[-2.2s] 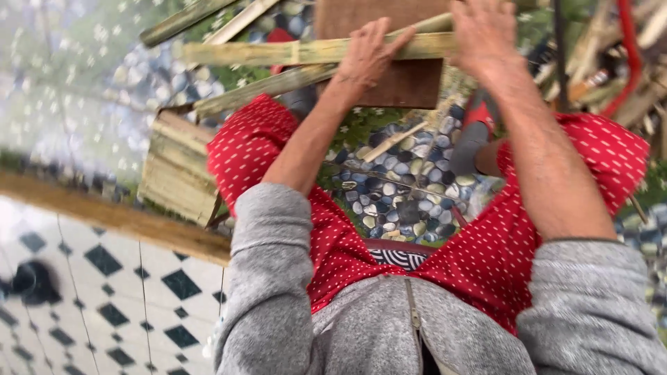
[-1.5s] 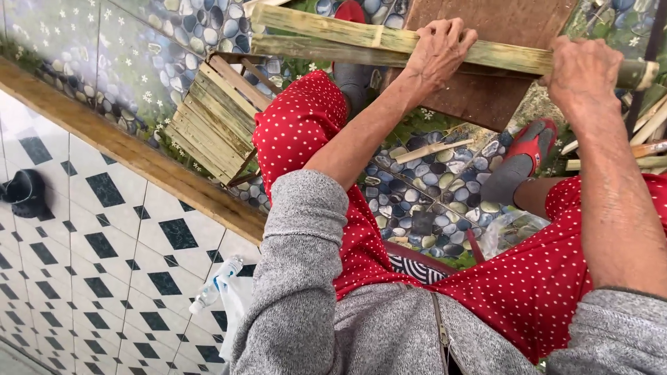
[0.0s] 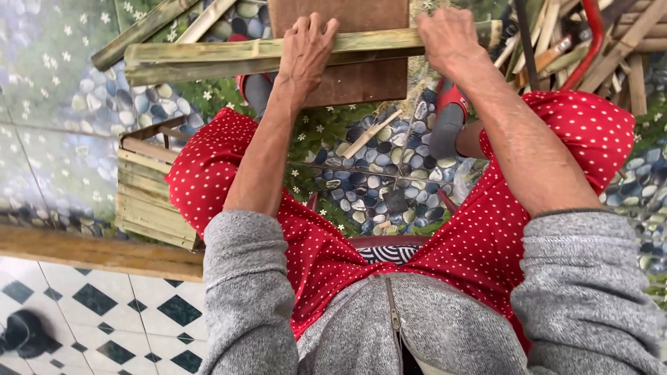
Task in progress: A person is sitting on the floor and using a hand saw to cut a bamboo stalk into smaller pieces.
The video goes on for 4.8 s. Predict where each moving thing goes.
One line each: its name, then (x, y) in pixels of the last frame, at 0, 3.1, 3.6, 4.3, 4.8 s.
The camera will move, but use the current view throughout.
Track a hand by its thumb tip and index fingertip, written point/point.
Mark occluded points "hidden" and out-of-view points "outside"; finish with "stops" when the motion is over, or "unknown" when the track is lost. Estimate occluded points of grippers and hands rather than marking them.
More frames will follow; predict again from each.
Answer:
flat split bamboo strip: (276, 48) (314, 33) (313, 32) (334, 39) (317, 36)
long green bamboo stalk: (313, 56) (325, 51) (326, 52) (358, 54) (347, 55)
red bow saw: (594, 26) (594, 26) (594, 26) (662, 78) outside
left hand: (307, 61)/(328, 26) (413, 30)/outside (404, 24)/outside (414, 31)/(405, 1) (407, 31)/(399, 0)

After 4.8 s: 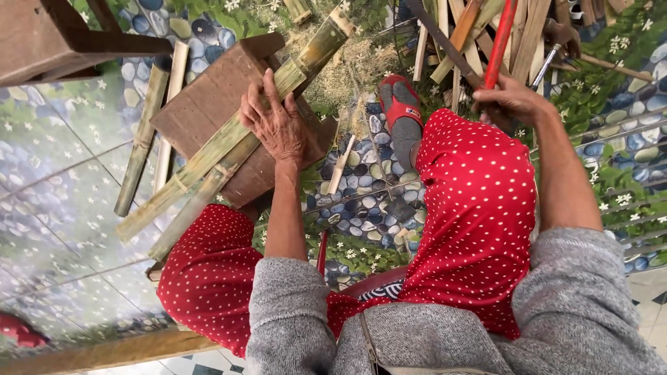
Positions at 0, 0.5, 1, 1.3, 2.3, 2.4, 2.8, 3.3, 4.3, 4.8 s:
flat split bamboo strip: (212, 151) (205, 157) (200, 158) (200, 160) (203, 162) (204, 161) (202, 162) (201, 163) (202, 166) (202, 169)
long green bamboo stalk: (248, 146) (243, 149) (239, 150) (241, 152) (240, 153) (241, 153) (239, 153) (240, 153) (240, 155) (239, 159)
red bow saw: (507, 21) (481, 13) (398, 36) (369, 65) (330, 114) (329, 116) (352, 114) (335, 113) (345, 122) (312, 103)
left hand: (289, 93)/(268, 72) (290, 93)/(267, 73) (289, 87)/(266, 71) (291, 86)/(268, 72) (297, 84)/(275, 73) (296, 84)/(274, 73) (313, 87)/(281, 75) (311, 88)/(290, 76) (308, 85)/(289, 74) (306, 88)/(283, 76)
right hand: (476, 94)/(480, 86) (483, 34)/outside (404, 63)/(408, 19) (385, 84)/(391, 51) (385, 186)/(378, 159) (383, 188)/(378, 161) (393, 198)/(390, 173) (373, 168)/(370, 145) (400, 194)/(401, 181) (344, 123)/(352, 110)

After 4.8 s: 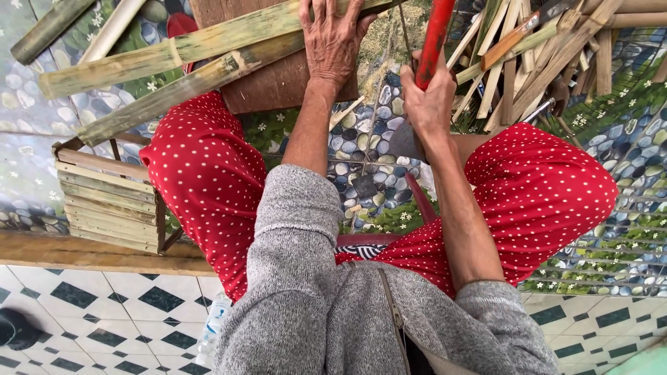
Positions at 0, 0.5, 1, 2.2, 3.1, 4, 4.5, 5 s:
flat split bamboo strip: (212, 43) (219, 35) (206, 55) (201, 59) (196, 58) (198, 53) (203, 53) (205, 57)
long green bamboo stalk: (261, 54) (268, 53) (258, 66) (251, 66) (249, 66) (249, 65) (251, 64) (255, 66)
red bow saw: (440, 19) outside outside outside outside outside outside outside
right hand: (406, 69)/(417, 59) (434, 114)/(443, 98) (397, 113)/(413, 71) (381, 92)/(398, 60) (382, 91)/(398, 59) (380, 86)/(396, 55) (384, 86)/(399, 56) (386, 83)/(399, 57)

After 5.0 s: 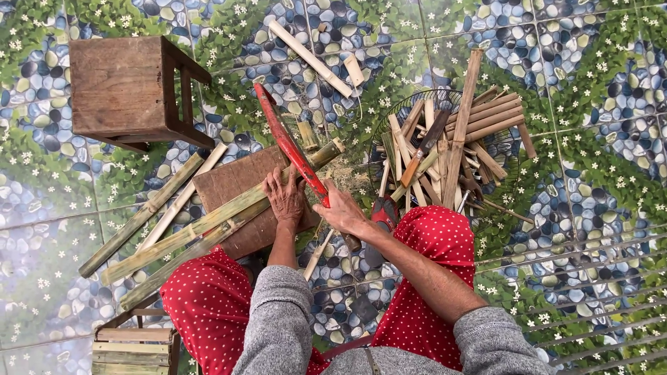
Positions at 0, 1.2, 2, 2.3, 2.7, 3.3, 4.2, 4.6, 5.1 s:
long green bamboo stalk: (236, 223) (238, 220) (238, 221) (243, 218) stops
red bow saw: (285, 141) (284, 140) (302, 133) (328, 143) (340, 151) (340, 159) (348, 161) (335, 151) (335, 145)
right hand: (314, 208)/(318, 192) (318, 209)/(321, 193) (330, 213)/(331, 193) (334, 214)/(335, 200) (335, 206)/(335, 194) (334, 207)/(333, 197) (339, 215)/(338, 204) (329, 198)/(328, 187) (327, 199)/(326, 188)

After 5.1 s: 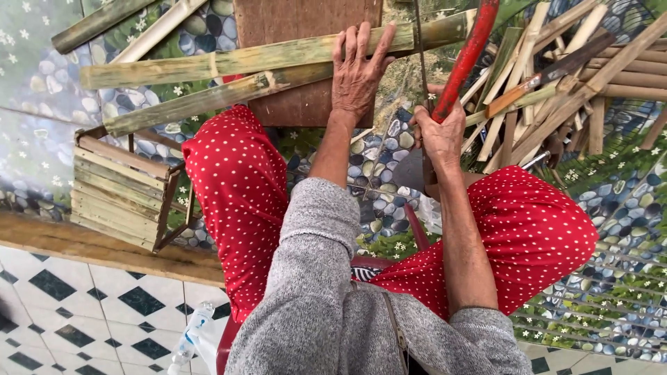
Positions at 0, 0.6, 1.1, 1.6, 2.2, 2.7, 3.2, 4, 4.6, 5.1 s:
long green bamboo stalk: (294, 77) (298, 84) (298, 81) (285, 74) (281, 74) (280, 75) (276, 73) stops
red bow saw: (482, 29) (461, 44) (462, 44) (450, 58) (429, 80) (434, 63) (456, 79) (463, 62) (475, 79) (468, 75)
right hand: (418, 107)/(426, 89) (415, 104)/(424, 86) (416, 105)/(424, 87) (402, 113)/(413, 97) (411, 163)/(421, 151) (406, 105)/(427, 81) (406, 156)/(413, 145) (405, 128)/(412, 118) (406, 139)/(414, 130) (401, 123)/(410, 112)

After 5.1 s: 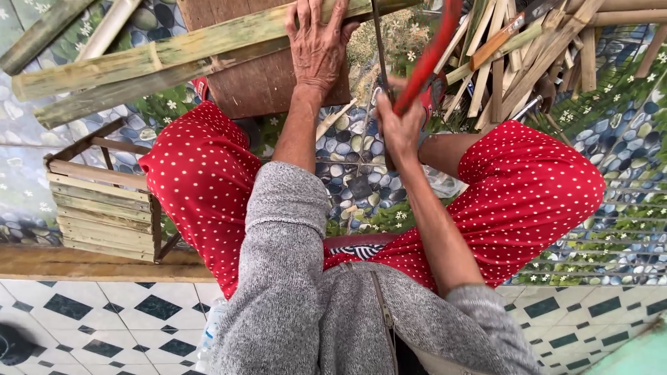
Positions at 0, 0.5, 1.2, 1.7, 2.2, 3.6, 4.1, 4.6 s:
flat split bamboo strip: (192, 46) (193, 43) (187, 40) (185, 43) hidden (210, 35) (201, 37) (197, 38)
long green bamboo stalk: (235, 56) (235, 53) (232, 53) (231, 54) hidden (255, 50) (248, 50) (241, 51)
red bow saw: (446, 29) (436, 31) (428, 30) (424, 33) (431, 37) outside outside outside
right hand: (380, 93)/(388, 80) (385, 96)/(391, 82) (380, 87)/(387, 75) (376, 88)/(386, 73) (383, 93)/(391, 83) (378, 79)/(395, 57) (377, 78)/(394, 53) (377, 78)/(388, 56)

